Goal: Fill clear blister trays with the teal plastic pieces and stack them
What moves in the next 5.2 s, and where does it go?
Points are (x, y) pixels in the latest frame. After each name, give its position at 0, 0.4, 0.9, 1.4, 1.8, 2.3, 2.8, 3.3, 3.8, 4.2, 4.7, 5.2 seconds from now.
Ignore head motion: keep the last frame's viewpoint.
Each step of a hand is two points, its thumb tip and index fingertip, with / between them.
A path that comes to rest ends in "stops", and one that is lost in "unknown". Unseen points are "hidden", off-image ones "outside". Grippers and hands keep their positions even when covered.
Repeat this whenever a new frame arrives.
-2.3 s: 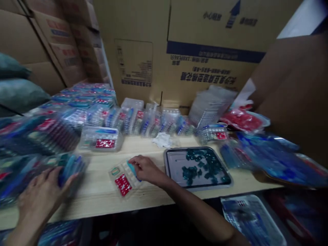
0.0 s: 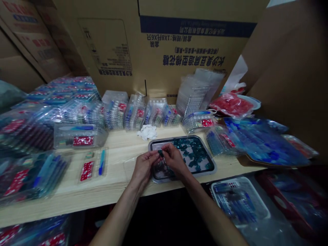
teal plastic piece: (160, 153) (155, 155) (152, 159) (152, 158) (131, 155) (137, 159) (136, 150) stops
teal plastic piece: hidden hidden hidden hidden hidden hidden hidden hidden hidden (160, 156) (129, 159) (139, 159)
left hand: (161, 154)/(159, 152) (154, 155)/(154, 155) (150, 158)/(151, 160) (149, 156)/(149, 156) (132, 156)/(132, 153) (136, 160)/(141, 159) (156, 153)/(157, 149) (142, 153)/(140, 150) (134, 158)/(139, 156) (144, 157)/(144, 152) (129, 160)/(129, 156) (137, 160)/(143, 157)
right hand: (162, 152)/(162, 150) (157, 154)/(158, 154) (154, 159)/(153, 159) (157, 158)/(155, 156) (165, 159)/(163, 154) (170, 162)/(169, 159) (166, 150)/(165, 150) (169, 162)/(164, 156) (168, 158)/(166, 158) (162, 157)/(161, 157) (162, 165)/(159, 160) (163, 163)/(161, 160)

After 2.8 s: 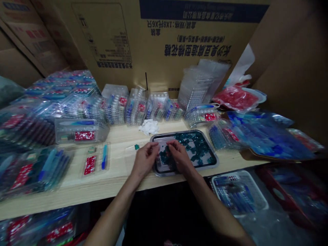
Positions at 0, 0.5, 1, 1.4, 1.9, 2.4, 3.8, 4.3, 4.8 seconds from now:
teal plastic piece: hidden (143, 147) (137, 151) stops
teal plastic piece: hidden hidden hidden (162, 150) (131, 154) (141, 154) hidden hidden hidden
left hand: (158, 148)/(159, 144) (144, 148)/(142, 145) (136, 152)/(141, 151) (146, 152)/(146, 147) (131, 155)/(131, 151) (139, 155)/(144, 151) unknown
right hand: (168, 145)/(167, 144) (170, 157)/(165, 151) (169, 153)/(168, 152) (164, 151)/(163, 151) (164, 159)/(161, 154) (165, 157)/(162, 155) (219, 160)/(218, 161) unknown

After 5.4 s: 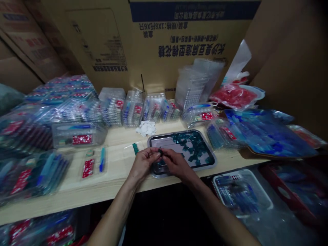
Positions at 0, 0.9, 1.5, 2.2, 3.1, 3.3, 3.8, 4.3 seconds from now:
teal plastic piece: (160, 151) (129, 159) (137, 159) (133, 162) (133, 162) (133, 162) (133, 162) hidden
teal plastic piece: hidden (157, 161) (158, 157) (155, 153) (160, 158) (156, 159) (135, 166) hidden
left hand: (162, 153)/(160, 150) (132, 162)/(133, 154) (138, 162)/(143, 159) (156, 153)/(155, 153) (158, 157)/(158, 156) (157, 159)/(157, 157) (133, 169)/(137, 166) (139, 171)/(144, 168)
right hand: (165, 157)/(159, 151) (162, 163)/(155, 159) (159, 160)/(160, 156) (156, 153)/(159, 153) (158, 162)/(164, 162) (156, 164)/(160, 163) (152, 165)/(151, 163) (149, 168)/(149, 170)

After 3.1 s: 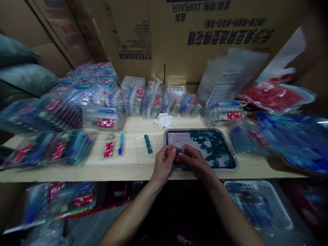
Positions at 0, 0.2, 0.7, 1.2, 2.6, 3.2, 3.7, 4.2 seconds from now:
blister tray with red packet and blue tool: (114, 146) (114, 146) (114, 146) (114, 146) (119, 160) (119, 164) (127, 165) (116, 176)
clear blister tray: (145, 148) (145, 148) (145, 148) (146, 148) (148, 167) (120, 154) (133, 161) (125, 170)
teal plastic piece: (146, 137) (146, 137) (146, 137) (146, 137) (152, 157) (128, 136) (138, 148) (135, 156)
teal plastic piece: (147, 141) (147, 141) (147, 141) (147, 141) (152, 163) (124, 145) (134, 154) (127, 164)
teal plastic piece: (149, 146) (149, 146) (149, 146) (149, 146) (152, 170) (123, 153) (132, 161) (122, 172)
teal plastic piece: (150, 151) (150, 151) (150, 151) hidden (152, 177) (120, 162) hidden hidden
teal plastic piece: (178, 150) (175, 151) (151, 155) hidden hidden (118, 170) hidden hidden
left hand: (177, 149)/(175, 148) (176, 151)/(174, 149) (149, 156)/(153, 155) (154, 160)/(159, 158) (122, 177)/(125, 163) (107, 156)/(104, 147) (127, 169)/(118, 156) (120, 196)/(123, 182)
right hand: (178, 154)/(182, 155) (175, 155)/(178, 155) (168, 156)/(167, 154) (165, 159)/(164, 160) (161, 187)/(148, 181) (127, 143)/(124, 134) (134, 149)/(133, 151) (124, 155)/(129, 154)

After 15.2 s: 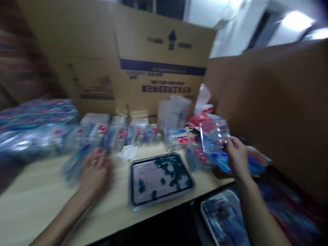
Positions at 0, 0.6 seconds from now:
stack of blister trays with red packets: (82, 166) (74, 168)
clear blister tray: (214, 136) (128, 179)
left hand: (111, 163)/(116, 159) (98, 164)/(102, 159)
right hand: (224, 140)/(220, 137) (137, 174)/(136, 169)

